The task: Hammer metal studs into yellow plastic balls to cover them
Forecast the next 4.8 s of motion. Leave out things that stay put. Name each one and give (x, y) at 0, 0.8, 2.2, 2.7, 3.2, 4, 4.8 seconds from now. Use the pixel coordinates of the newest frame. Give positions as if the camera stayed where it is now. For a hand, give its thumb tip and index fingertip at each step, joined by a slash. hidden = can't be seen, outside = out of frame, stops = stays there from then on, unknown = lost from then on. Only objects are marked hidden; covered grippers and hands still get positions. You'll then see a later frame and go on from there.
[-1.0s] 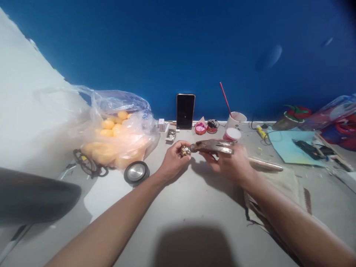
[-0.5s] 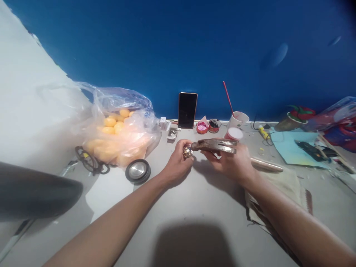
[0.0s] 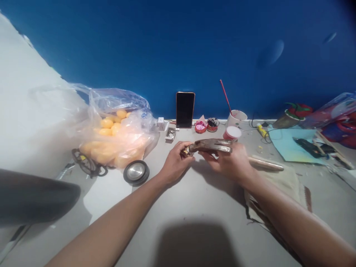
claw hammer with wooden handle: (219, 146) (221, 141) (206, 151) (248, 158) stops
small metal stud: hidden hidden hidden hidden hidden (196, 135) (199, 146)
left hand: (192, 159)/(195, 146) (189, 156)/(188, 146) (189, 160)/(192, 151) (189, 161)/(191, 152) (190, 160)/(191, 153) (188, 153)/(186, 143) (190, 153)/(188, 141)
right hand: (204, 150)/(203, 144) (207, 147)/(207, 142) (209, 142)/(209, 146) (172, 130)/(174, 131) (172, 131)/(173, 131) (201, 135)/(202, 137) (201, 146)/(199, 147)

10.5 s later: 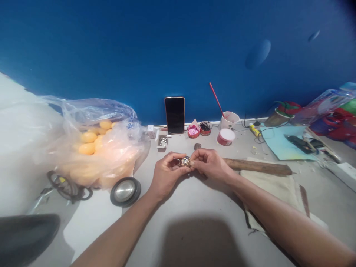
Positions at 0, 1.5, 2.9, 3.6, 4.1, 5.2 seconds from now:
claw hammer with wooden handle: (241, 165) (241, 165) (217, 138) (215, 142) (218, 138) (238, 156)
ball covered in metal studs: (185, 162) (176, 160) (179, 160) (180, 164) (181, 161) (175, 158)
left hand: (193, 168)/(185, 158) (172, 149)/(180, 150) (188, 167)/(184, 154) (193, 169)/(188, 161) (193, 168)/(189, 161) (182, 167)/(179, 148)
right hand: (190, 165)/(193, 165) (189, 163)/(191, 164) (204, 151)/(208, 150) (201, 157)/(205, 155) (203, 154)/(207, 152) (204, 155)/(204, 152)

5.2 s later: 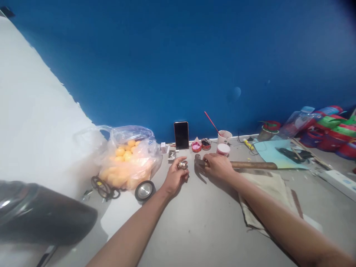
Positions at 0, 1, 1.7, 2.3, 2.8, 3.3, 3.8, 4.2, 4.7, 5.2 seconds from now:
ball covered in metal studs: (182, 165) (183, 174) (184, 163) (184, 164) (186, 163) (186, 165) (184, 163) stops
left hand: (188, 171)/(185, 158) (187, 165)/(187, 168) (185, 164)/(184, 158) (189, 165)/(185, 158) (190, 166)/(189, 160) (189, 167)/(191, 164) (184, 163)/(186, 158) (185, 166)/(184, 159) (190, 165)/(186, 159) (190, 166)/(184, 160)

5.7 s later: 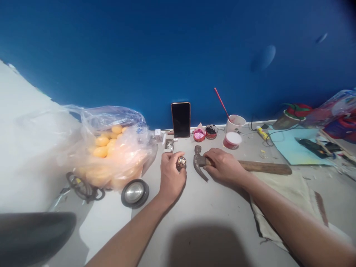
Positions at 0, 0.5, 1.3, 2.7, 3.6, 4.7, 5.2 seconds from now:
claw hammer with wooden handle: (243, 165) (243, 165) (243, 165) (211, 164) (217, 165) (213, 166) (222, 163)
ball covered in metal studs: (181, 162) (188, 159) (188, 164) (180, 169) stops
left hand: (181, 169)/(184, 154) (184, 170)/(188, 157) (178, 157)/(181, 153) (173, 150)/(184, 163) (176, 150)/(182, 166) (173, 152)/(182, 164) (171, 151)/(181, 164)
right hand: (206, 165)/(205, 160) (206, 164)/(205, 160) (207, 164)/(206, 161) (203, 173)/(206, 168) (205, 172)/(207, 168) (203, 174)/(206, 168) (204, 172)/(207, 166)

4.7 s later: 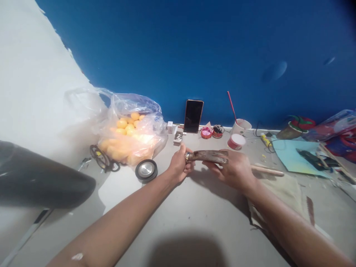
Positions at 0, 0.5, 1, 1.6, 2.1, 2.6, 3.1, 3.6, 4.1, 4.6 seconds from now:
claw hammer with wooden handle: (218, 156) (227, 154) (219, 156) (222, 153) (228, 154) (220, 154) (229, 151) (219, 154) (228, 150) (221, 153)
left hand: (183, 140)/(189, 152) (181, 139)/(189, 152) (184, 139)/(190, 152) (185, 137)/(192, 152) (185, 137)/(190, 153) (190, 138)/(192, 152) (186, 138)/(192, 153) (188, 138)/(194, 151) stops
right hand: (210, 160)/(211, 157) (211, 158)/(213, 154) (209, 160)/(213, 158) (212, 157)/(214, 154) (212, 158)/(215, 154) (212, 158)/(214, 155) (214, 156)/(218, 153) (211, 159)/(215, 158) (214, 155)/(219, 153) (212, 158)/(214, 154)

